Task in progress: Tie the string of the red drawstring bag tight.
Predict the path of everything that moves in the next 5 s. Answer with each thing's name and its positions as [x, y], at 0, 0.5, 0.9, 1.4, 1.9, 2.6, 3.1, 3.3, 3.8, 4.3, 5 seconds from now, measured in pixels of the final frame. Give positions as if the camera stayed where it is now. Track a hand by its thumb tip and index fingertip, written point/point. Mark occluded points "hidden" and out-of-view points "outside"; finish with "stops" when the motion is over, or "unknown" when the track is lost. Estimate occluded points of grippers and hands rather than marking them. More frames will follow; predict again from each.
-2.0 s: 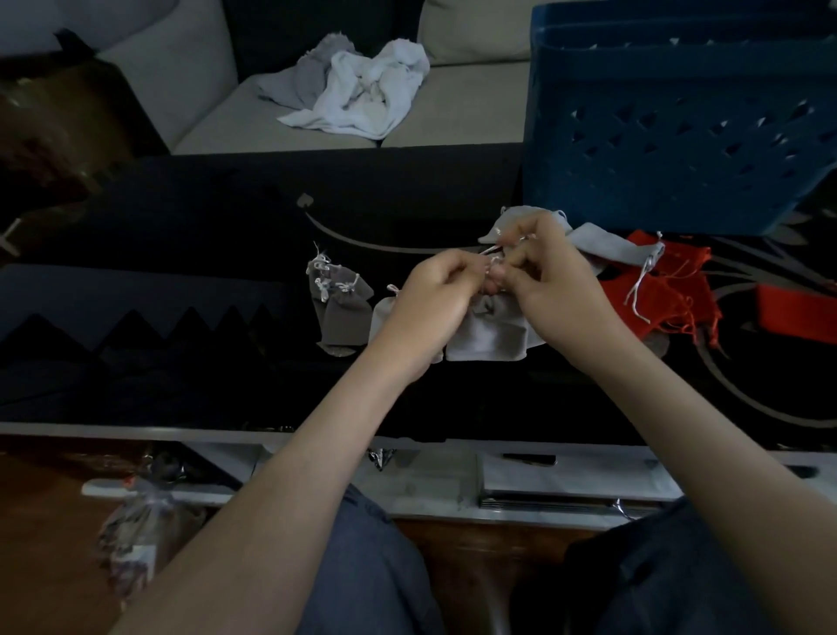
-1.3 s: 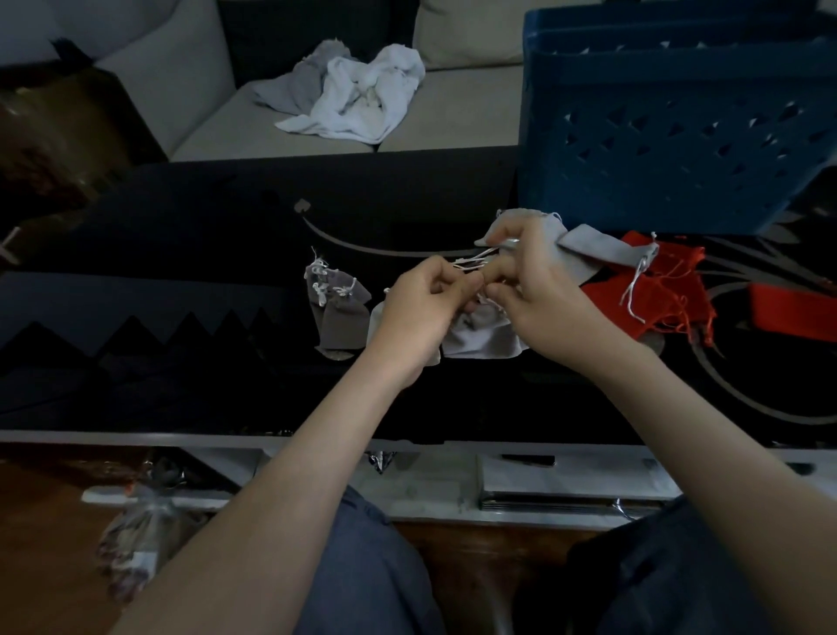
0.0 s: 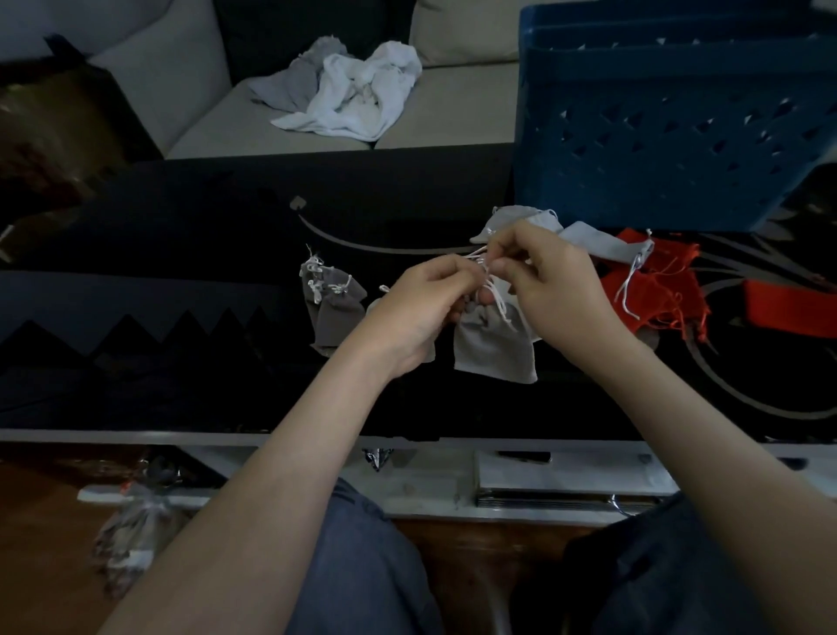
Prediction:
grey drawstring pouch: [494, 340] [493, 339] [493, 337] [490, 336] [486, 346] [494, 340] [500, 313] [508, 320] [517, 319] [514, 316] [497, 297]
left hand: [481, 277]/[494, 283] [482, 263]/[493, 265] [494, 257]/[505, 255] [487, 262]/[505, 261] [486, 287]/[490, 287] [477, 277]/[472, 267] [467, 264]/[463, 268] [485, 263]/[480, 269] [484, 258]/[475, 265] [486, 252]/[473, 263] [471, 267]/[454, 240]
right hand: [496, 262]/[489, 263] [473, 272]/[485, 282] [483, 269]/[480, 284] [491, 268]/[484, 288] [481, 295]/[492, 300] [486, 289]/[490, 288] [511, 235]/[494, 250] [499, 264]/[479, 261] [495, 264]/[484, 268] [500, 246]/[489, 260] [505, 240]/[494, 249]

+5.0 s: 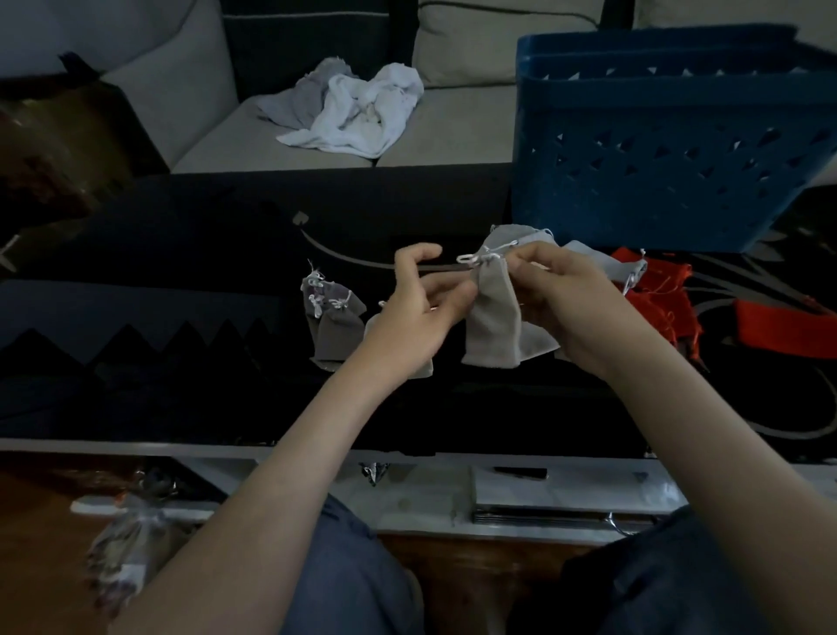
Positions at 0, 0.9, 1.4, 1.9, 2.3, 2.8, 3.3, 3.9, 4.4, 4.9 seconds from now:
grey drawstring pouch: [493, 317] [390, 367] [371, 337] stops
grey drawstring pouch: [536, 340] [536, 340] [492, 303] [502, 304] [484, 332] [479, 339] [474, 335] [470, 325] [491, 359] [484, 360]
left hand: [470, 285]/[453, 259] [380, 333]/[354, 327] [442, 311]/[452, 286] [461, 264]/[477, 294] [452, 286]/[466, 295] [431, 269]/[455, 279] [428, 271]/[439, 269] [414, 274]/[416, 259] [495, 272]/[512, 300] [479, 275]/[505, 294]
right hand: [502, 260]/[492, 268] [426, 346]/[419, 325] [502, 331]/[509, 311] [525, 288]/[521, 275] [495, 280]/[480, 292] [490, 293]/[481, 296] [500, 278]/[485, 285] [539, 269]/[545, 269] [489, 280]/[484, 281] [485, 293]/[469, 269]

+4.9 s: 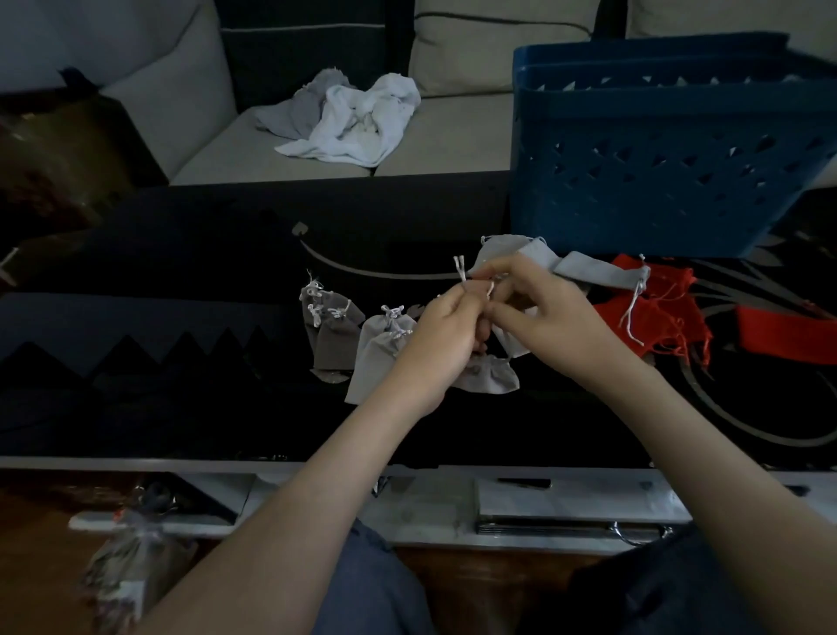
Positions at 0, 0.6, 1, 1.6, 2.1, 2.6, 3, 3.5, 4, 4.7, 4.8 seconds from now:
grey drawstring pouch: [487, 374] [480, 373] [482, 363] [488, 351] [500, 367] [490, 361] [512, 303] [509, 321] [485, 335] [485, 346] [496, 354]
left hand: [479, 285]/[505, 304] [470, 292]/[496, 305] [469, 283]/[494, 308] [476, 293]/[487, 289] [478, 283]/[467, 281] [488, 280]/[482, 290] [456, 289]/[456, 301] [453, 280]/[458, 292] [458, 279]/[456, 245] [474, 288]/[485, 284] [487, 295]/[491, 297]
right hand: [485, 303]/[469, 279] [487, 293]/[481, 290] [495, 269]/[492, 265] [498, 297]/[480, 279] [499, 289]/[476, 288] [508, 274]/[497, 282] [565, 237]/[570, 245] [498, 279]/[483, 274] [474, 293]/[468, 300] [479, 278]/[479, 282] [480, 277]/[481, 281]

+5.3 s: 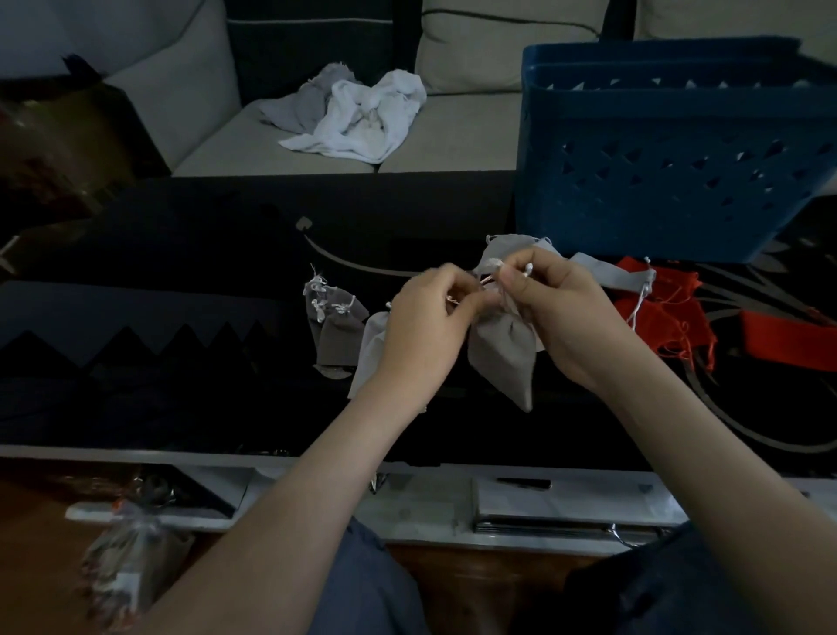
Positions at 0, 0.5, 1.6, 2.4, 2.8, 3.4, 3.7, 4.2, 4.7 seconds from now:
grey drawstring pouch: [504, 352] [515, 338] [491, 333] [460, 354] [455, 361] [473, 363] [481, 362] [484, 355] [480, 362]
left hand: [497, 291]/[482, 289] [487, 285]/[473, 258] [478, 272]/[479, 293] [469, 285]/[489, 289] [469, 293]/[476, 296] [475, 300]/[498, 309] [491, 294]/[502, 302] [482, 280]/[490, 301] [482, 290]/[493, 311]
right hand: [494, 270]/[494, 278] [497, 275]/[495, 283] [490, 272]/[486, 250] [493, 327]/[484, 333] [508, 313]/[515, 328] [491, 301]/[477, 292] [483, 298]/[484, 270] [490, 286]/[484, 291] [491, 282]/[491, 269]

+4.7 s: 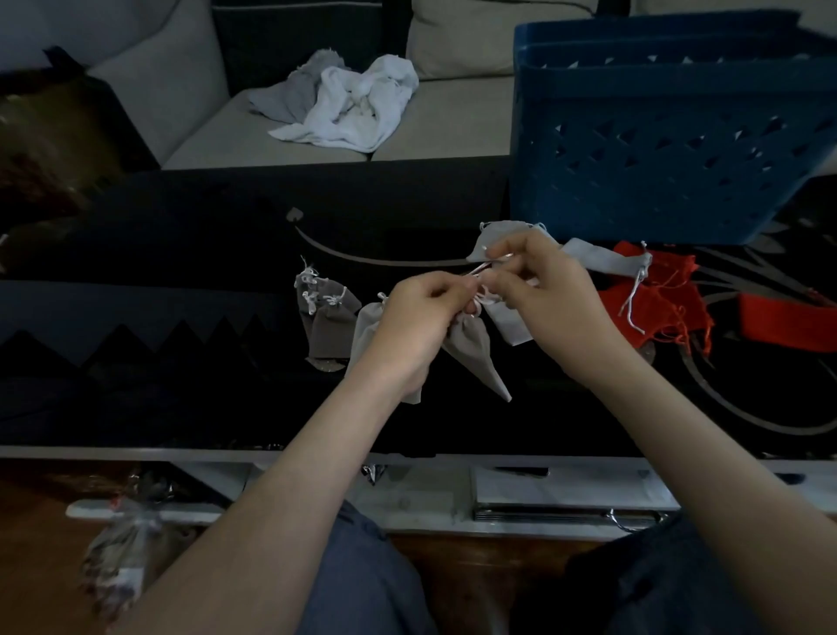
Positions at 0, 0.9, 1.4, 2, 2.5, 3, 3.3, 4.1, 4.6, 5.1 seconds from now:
grey drawstring pouch: [473, 351] [499, 343] [482, 343] [495, 339] [505, 323] [475, 333] [483, 342] [493, 338] [510, 337] [469, 321]
left hand: [474, 278]/[485, 299] [479, 267]/[492, 275] [475, 287]/[482, 289] [478, 298]/[478, 296] [471, 276]/[468, 275] [477, 273]/[474, 273] [476, 275]/[475, 271] [477, 272]/[480, 262] [474, 266]/[470, 279] [430, 263]/[443, 279]
right hand: [483, 269]/[483, 256] [480, 288]/[467, 293] [471, 302]/[477, 313] [479, 294]/[485, 306] [489, 265]/[484, 287] [482, 278]/[465, 278] [486, 271]/[473, 267] [483, 267]/[483, 254] [487, 273]/[483, 280] [496, 274]/[493, 299]

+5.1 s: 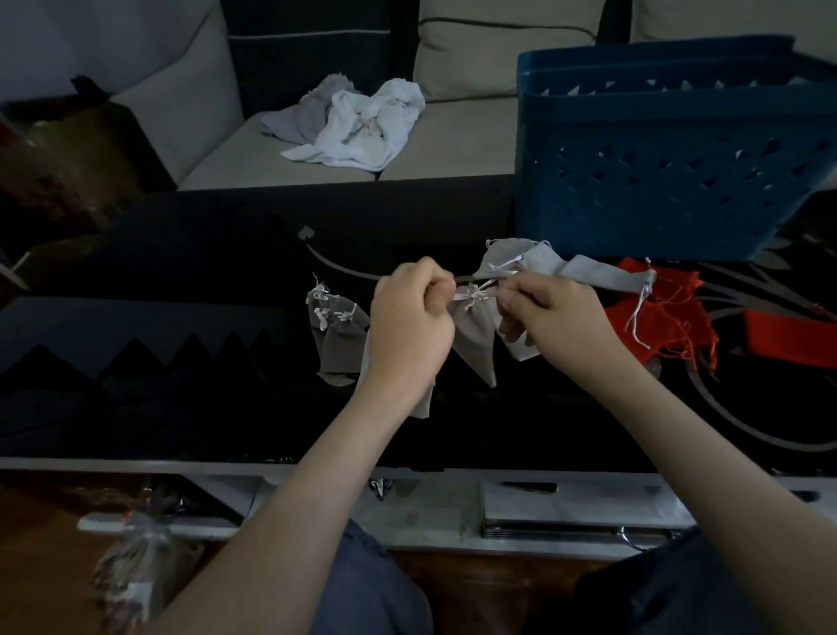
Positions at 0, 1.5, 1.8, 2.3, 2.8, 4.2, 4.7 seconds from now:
grey drawstring pouch: [476, 338] [433, 370] [406, 343] stops
grey drawstring pouch: [521, 346] [521, 346] [492, 307] [506, 304] [523, 301] [501, 336] [504, 367]
left hand: [438, 281]/[451, 298] [409, 289]/[413, 276] [437, 293]/[445, 281] [515, 321]/[500, 340] [467, 272]/[502, 299] [407, 272]/[427, 298] [488, 302]/[504, 312]
right hand: [502, 292]/[499, 317] [423, 343]/[441, 309] [485, 316]/[498, 296] [529, 304]/[530, 305] [546, 283]/[536, 277] [556, 257]/[560, 259] [487, 290]/[475, 283]

